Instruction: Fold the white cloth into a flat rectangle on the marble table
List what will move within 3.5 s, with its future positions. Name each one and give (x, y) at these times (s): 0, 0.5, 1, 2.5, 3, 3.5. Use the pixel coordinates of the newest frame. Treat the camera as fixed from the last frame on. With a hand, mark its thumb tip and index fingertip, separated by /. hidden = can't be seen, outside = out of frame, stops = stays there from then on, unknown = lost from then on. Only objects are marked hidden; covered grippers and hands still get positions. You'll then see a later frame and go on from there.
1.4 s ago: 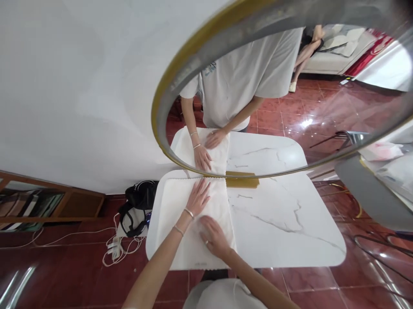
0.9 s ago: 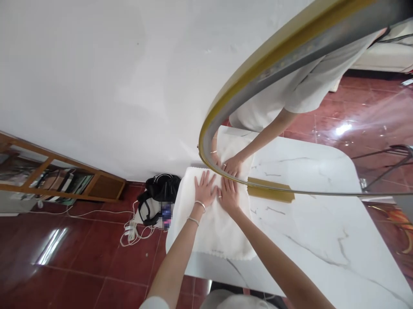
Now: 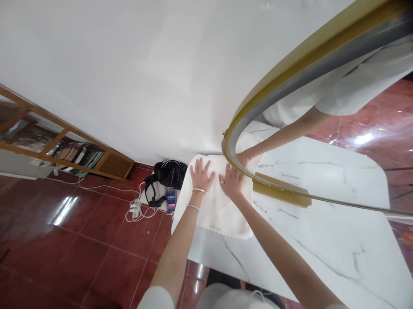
white cloth: (217, 194) (206, 218) (240, 242) (297, 250) outside hidden
left hand: (213, 172)/(210, 161) (186, 214)/(182, 200) (217, 238)/(216, 223) (268, 212)/(267, 208) outside unknown
right hand: (221, 175)/(228, 164) (195, 234)/(195, 209) (228, 271)/(224, 243) (285, 272)/(288, 250) unknown

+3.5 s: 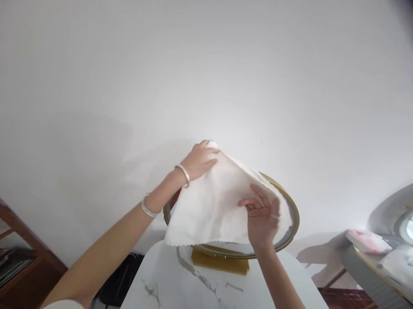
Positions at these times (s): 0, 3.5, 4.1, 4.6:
white cloth: (223, 199) (238, 200) (221, 254) (232, 202)
left hand: (219, 159)/(222, 154) (205, 192)/(200, 179) (199, 261)/(205, 264) (210, 203)/(214, 202)

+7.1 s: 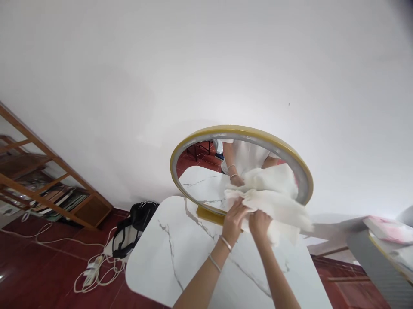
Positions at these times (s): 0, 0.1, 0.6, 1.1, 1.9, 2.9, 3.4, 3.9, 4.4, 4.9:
white cloth: (271, 211) (239, 215) (214, 266) (212, 272) (217, 285) (192, 273) (186, 268) (186, 264) (229, 272) (314, 278)
left hand: (244, 214)/(252, 207) (225, 222)/(230, 215) (200, 270)/(207, 260) (197, 273)/(200, 265) (200, 269)/(199, 278) (168, 250)/(166, 255) (158, 240)/(158, 246) (157, 239)/(157, 244) (185, 246)/(181, 247) (248, 255)/(238, 254)
right hand: (250, 209)/(249, 206) (232, 220)/(231, 218) (222, 255)/(228, 234) (233, 250)/(224, 242) (250, 269)/(243, 271) (246, 281)/(238, 278) (229, 281)/(236, 286) (235, 279)/(241, 286) (295, 283)/(300, 288) outside/(408, 297)

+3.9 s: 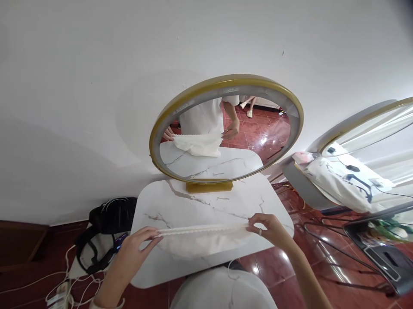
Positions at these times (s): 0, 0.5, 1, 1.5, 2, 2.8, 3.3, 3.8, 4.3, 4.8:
white cloth: (204, 239) (248, 225) (303, 200) (340, 228) (282, 212) (251, 206) (251, 197) (253, 190) (253, 200) (256, 200)
left hand: (164, 236)/(162, 240) (207, 227)/(200, 230) (271, 207)/(258, 210) (292, 243)/(282, 242) (251, 186)/(248, 181) (238, 184)/(232, 178) (247, 202)/(246, 191) (248, 199)/(247, 187) (247, 220)/(248, 206) (246, 198)/(245, 187)
right hand: (247, 227)/(250, 229) (286, 209)/(287, 210) (340, 194)/(334, 188) (394, 225)/(381, 218) (297, 179)/(291, 177) (241, 184)/(240, 176) (254, 190)/(254, 181) (258, 187)/(257, 181) (252, 190)/(252, 180) (258, 195)/(259, 183)

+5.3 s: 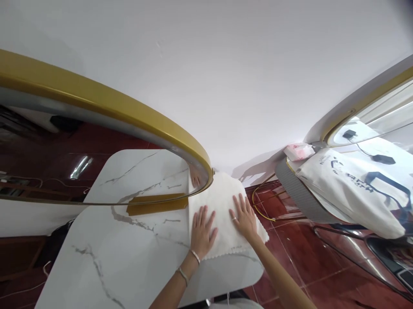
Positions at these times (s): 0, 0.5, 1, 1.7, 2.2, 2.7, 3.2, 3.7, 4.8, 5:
white cloth: (224, 217) (219, 245) (218, 247) (217, 246) (171, 252) (170, 257) (140, 261) (132, 267) (115, 239) (112, 240)
left hand: (214, 228)/(216, 213) (199, 251)/(199, 236) (188, 221)/(192, 207) (203, 221)/(198, 207) (163, 227)/(159, 211) (186, 222)/(187, 207) (166, 224)/(175, 211) (168, 236)/(170, 218) (122, 213)/(117, 202) (110, 211)/(107, 203)
right hand: (232, 211)/(235, 197) (226, 242)/(229, 226) (226, 244)/(230, 228) (224, 248)/(226, 231) (172, 273)/(172, 249) (177, 278)/(179, 250) (147, 284)/(153, 254) outside/(137, 273) (129, 211)/(133, 200) (123, 210)/(123, 200)

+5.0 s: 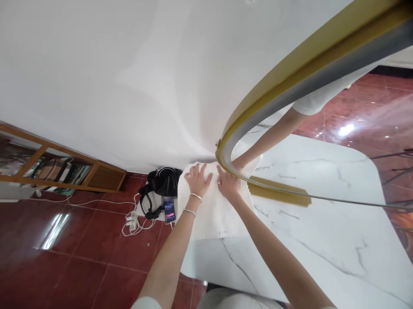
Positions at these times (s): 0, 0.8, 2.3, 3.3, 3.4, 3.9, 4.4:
white cloth: (212, 202) (215, 202) (216, 231) (278, 246) (284, 250) outside hidden
left hand: (212, 174)/(206, 165) (206, 182)/(200, 171) (203, 215)/(201, 200) (244, 205)/(236, 196) (252, 210)/(246, 205) outside unknown
right hand: (221, 177)/(219, 167) (215, 184)/(213, 175) (205, 249)/(207, 220) (272, 257)/(267, 232) (273, 263)/(269, 236) (352, 287)/(388, 263) unknown

